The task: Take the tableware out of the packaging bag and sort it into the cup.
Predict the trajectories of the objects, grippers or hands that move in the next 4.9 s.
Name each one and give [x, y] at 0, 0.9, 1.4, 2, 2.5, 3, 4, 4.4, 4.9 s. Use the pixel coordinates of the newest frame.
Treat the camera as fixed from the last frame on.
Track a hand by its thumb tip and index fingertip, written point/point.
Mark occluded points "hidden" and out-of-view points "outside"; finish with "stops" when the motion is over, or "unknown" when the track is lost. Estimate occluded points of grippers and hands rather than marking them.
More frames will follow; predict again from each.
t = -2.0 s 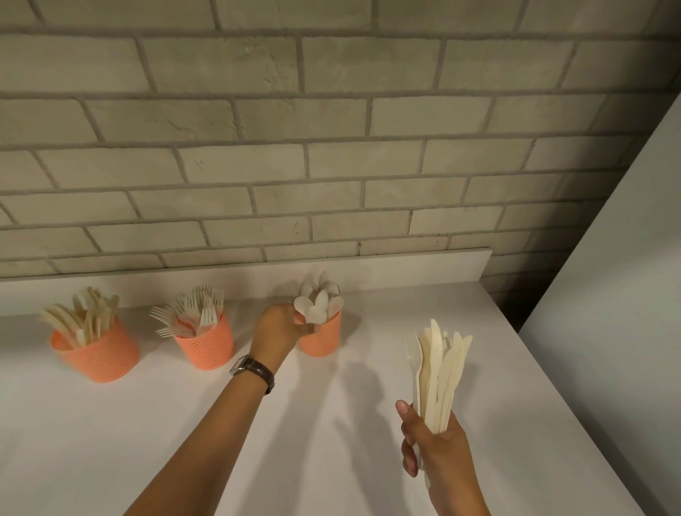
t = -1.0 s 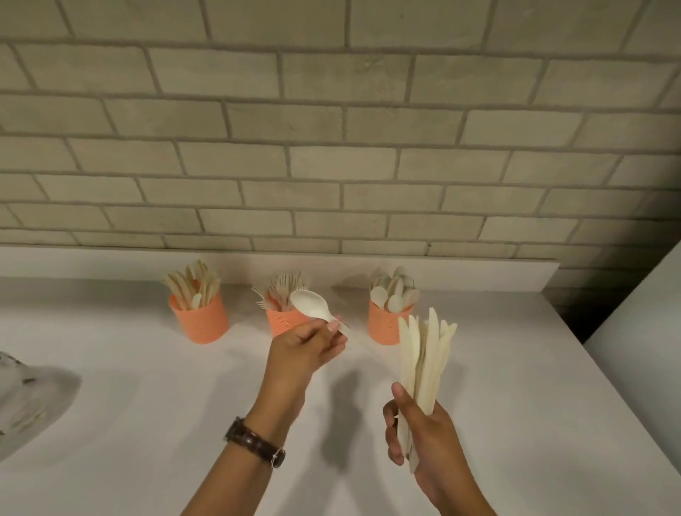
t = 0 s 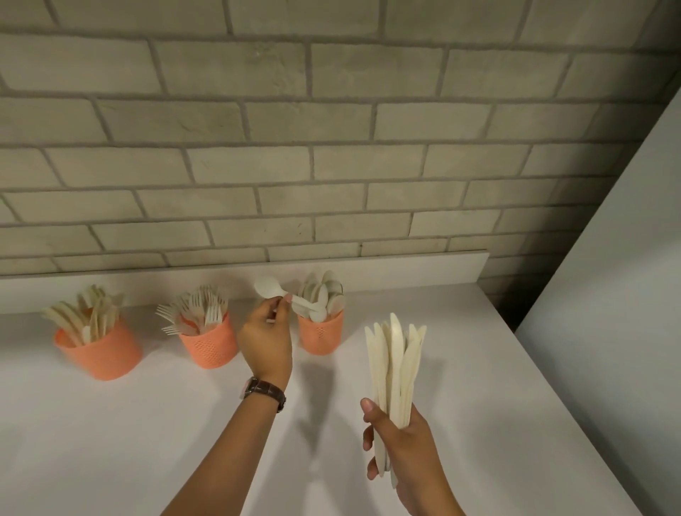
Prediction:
bunch of plastic cutlery, mostly knives: [393, 388] [342, 398] [120, 434] [22, 449] [65, 423] [139, 409] [78, 410] [134, 400] [128, 399]
few cream plastic knives: hidden hidden hidden outside outside [40, 320] hidden hidden hidden
pair of cream plastic knives: hidden hidden hidden hidden hidden hidden [32, 418] outside [58, 320]
white plastic spoon: hidden hidden hidden hidden [66, 404] [136, 398] [71, 395] [127, 395] [117, 392]
left hand: [287, 296]/[290, 299] [278, 365]/[291, 359] [113, 457]/[108, 446] outside/[20, 445] outside/[10, 441] [49, 321]/[49, 332] [38, 410]/[56, 406] outside [59, 335]/[69, 329]
right hand: [353, 405]/[363, 409] [296, 440]/[319, 429] [77, 508]/[108, 456] outside [11, 445]/[36, 452] [104, 429]/[110, 438] [17, 420]/[22, 452] [93, 415]/[85, 429] [102, 415]/[108, 416]

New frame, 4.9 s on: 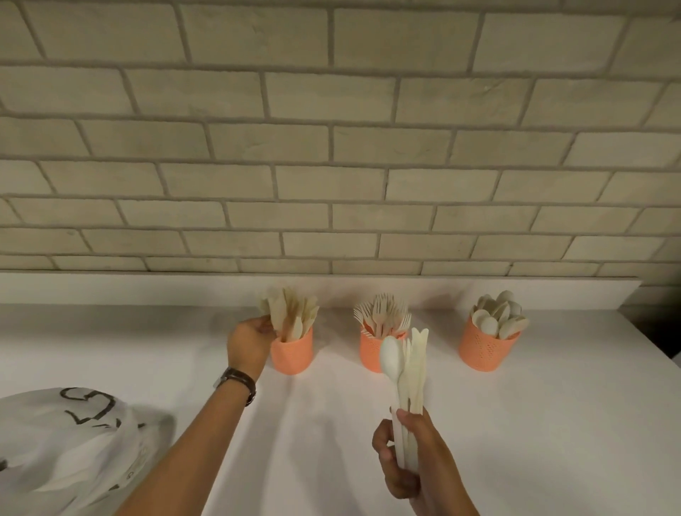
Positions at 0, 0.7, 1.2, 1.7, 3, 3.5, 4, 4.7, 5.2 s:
bunch of plastic cutlery, mostly knives: [408, 396] [396, 405] [396, 405] [550, 425] [499, 405] [425, 420] [451, 408] [349, 351] [251, 319]
white plastic spoon: [395, 388] [366, 400] [351, 409] [458, 319] hidden hidden hidden hidden hidden
white plastic fork: hidden [385, 396] [384, 399] [528, 412] [466, 402] [341, 349] [385, 315] hidden hidden
left hand: [277, 330]/[287, 325] [359, 417]/[360, 413] [361, 414]/[362, 418] [455, 324]/[467, 325] [459, 409]/[473, 404] [345, 348]/[349, 361] [379, 324]/[382, 329] [256, 363]/[266, 360] [91, 333]/[102, 322]
right hand: [392, 407]/[386, 409] [374, 421]/[370, 426] [367, 415]/[366, 433] [527, 431]/[526, 435] [479, 416]/[477, 420] [400, 432]/[392, 440] [452, 428]/[428, 420] [341, 370]/[334, 368] [249, 320]/[238, 334]

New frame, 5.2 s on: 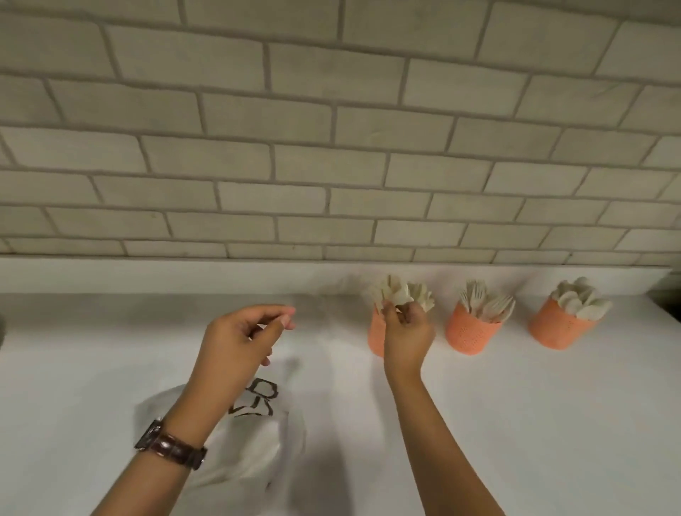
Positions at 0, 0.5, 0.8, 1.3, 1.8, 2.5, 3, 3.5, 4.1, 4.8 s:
translucent plastic bag with black print: [239, 436] [239, 436] [239, 436] [242, 470] [239, 498] [245, 488] [254, 474] [257, 483] [232, 436] [251, 432]
bunch of plastic cutlery, mostly knives: [398, 303] [389, 303] [374, 304] hidden hidden hidden hidden hidden hidden hidden
bunch of white plastic forks and spoons: hidden [239, 472] [239, 472] [239, 472] [239, 472] [238, 483] [232, 477] [229, 490] [336, 445] outside
left hand: [284, 318]/[294, 306] [213, 312]/[221, 302] [162, 355]/[166, 349] [177, 510]/[184, 424] outside/[185, 455] outside/[194, 447] outside/[194, 420] [257, 421]/[289, 419] [221, 377]/[259, 368] [515, 514]/outside
right hand: [389, 305]/[393, 318] [373, 312]/[384, 326] [369, 320]/[381, 321] [282, 448]/[289, 459] [255, 489]/[236, 440] [248, 494]/[238, 456] [246, 479]/[236, 448] [206, 474]/[212, 454] [333, 466]/[337, 469] outside

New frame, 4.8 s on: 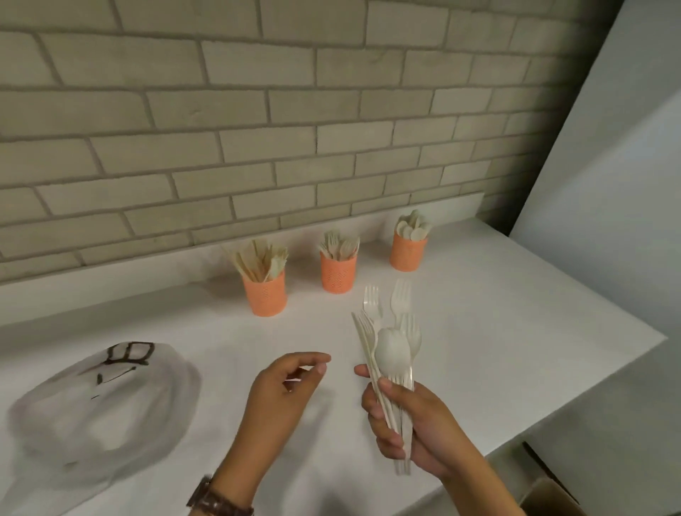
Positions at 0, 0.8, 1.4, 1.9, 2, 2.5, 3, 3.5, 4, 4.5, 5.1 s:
bunch of white plastic forks and spoons: [392, 372] [481, 316] [447, 277] [416, 270] [414, 274] [405, 283] [420, 276] [436, 267] [451, 268] [455, 262] [461, 257]
cream plastic knife: [370, 364] [452, 318] [423, 293] [344, 280] [314, 269] [219, 256] [238, 258] stops
white plastic fork: [377, 335] [474, 280] [439, 268] [412, 272] [409, 273] [394, 278] [407, 264] [402, 246] [343, 246] hidden hidden
few white plastic spoons: hidden hidden hidden hidden hidden hidden hidden hidden [455, 263] [461, 260] [469, 257]
left hand: [323, 368]/[333, 361] [474, 310]/[468, 312] [437, 277]/[446, 287] [373, 269]/[365, 265] [343, 259]/[338, 254] [246, 247]/[240, 247] [273, 264]/[260, 246] [399, 245]/[406, 241] [338, 251]/[343, 247] [450, 262]/[456, 263] [474, 259]/[474, 255]
right hand: [377, 383]/[351, 373] [486, 309]/[447, 307] [442, 276]/[432, 294] [411, 275]/[403, 279] [410, 276]/[402, 280] [395, 284]/[387, 288] [408, 272]/[399, 277] [429, 263]/[416, 273] [442, 265]/[436, 271] [451, 255]/[439, 275] [478, 239]/[449, 275]

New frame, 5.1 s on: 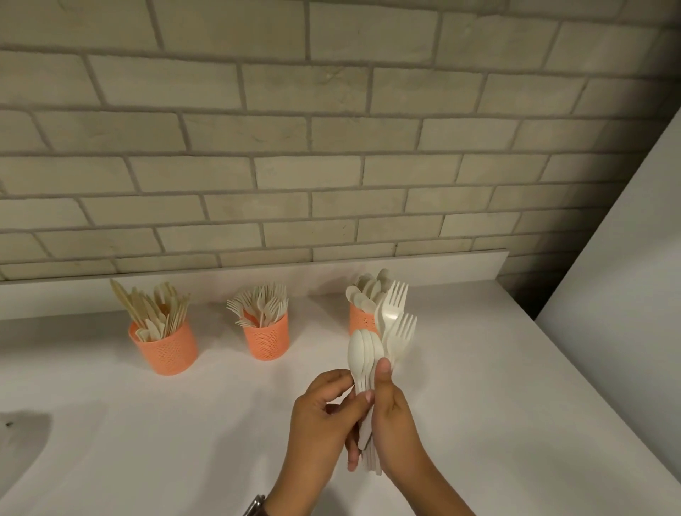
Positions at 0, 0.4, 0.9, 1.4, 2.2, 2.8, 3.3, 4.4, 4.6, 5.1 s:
bunch of white plastic forks and spoons: [373, 372] [370, 364] [376, 367] [432, 367] [464, 354] [462, 351] [445, 351] [435, 351] [429, 346] [382, 360]
few white plastic spoons: [364, 385] [358, 375] [358, 377] [334, 308] [359, 274] [337, 246] [361, 255] [360, 286] stops
left hand: [371, 390]/[374, 384] [359, 363]/[370, 386] [367, 369]/[371, 373] [336, 301]/[340, 309] [360, 270]/[363, 271] [340, 239]/[341, 247] [365, 249]/[362, 258] [367, 291]/[358, 285] [350, 301]/[337, 285] [370, 352]/[381, 349]
right hand: [376, 363]/[331, 405] [370, 361]/[336, 382] [373, 366]/[347, 384] [421, 373]/[407, 399] [455, 361]/[438, 382] [451, 356]/[434, 377] [438, 359]/[421, 379] [424, 359]/[408, 377] [418, 355]/[402, 373] [368, 374]/[358, 399]

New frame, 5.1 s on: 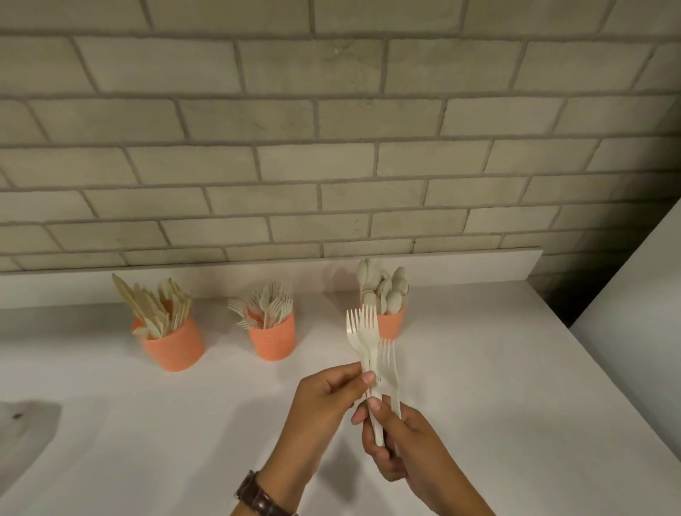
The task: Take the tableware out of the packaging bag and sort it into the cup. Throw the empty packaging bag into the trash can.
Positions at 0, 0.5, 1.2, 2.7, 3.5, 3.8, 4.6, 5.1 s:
translucent plastic bag with black print: [13, 436] [13, 436] [13, 436] [13, 436] [13, 436] [13, 436] outside outside
bunch of white plastic forks and spoons: [385, 381] [306, 395] [276, 450] [281, 325] [252, 318] hidden hidden hidden
pair of white plastic forks: [370, 367] [204, 374] [249, 280] [254, 307] hidden hidden hidden hidden
left hand: [371, 371]/[384, 368] [212, 378]/[221, 376] [249, 280]/[242, 298] [266, 324]/[258, 327] [126, 367]/[137, 358] [13, 413]/[24, 405] outside outside
right hand: [368, 395]/[356, 424] [314, 385]/[293, 390] [282, 443]/[270, 447] [283, 324]/[275, 330] [251, 331]/[268, 325] [128, 396]/[137, 372] outside outside

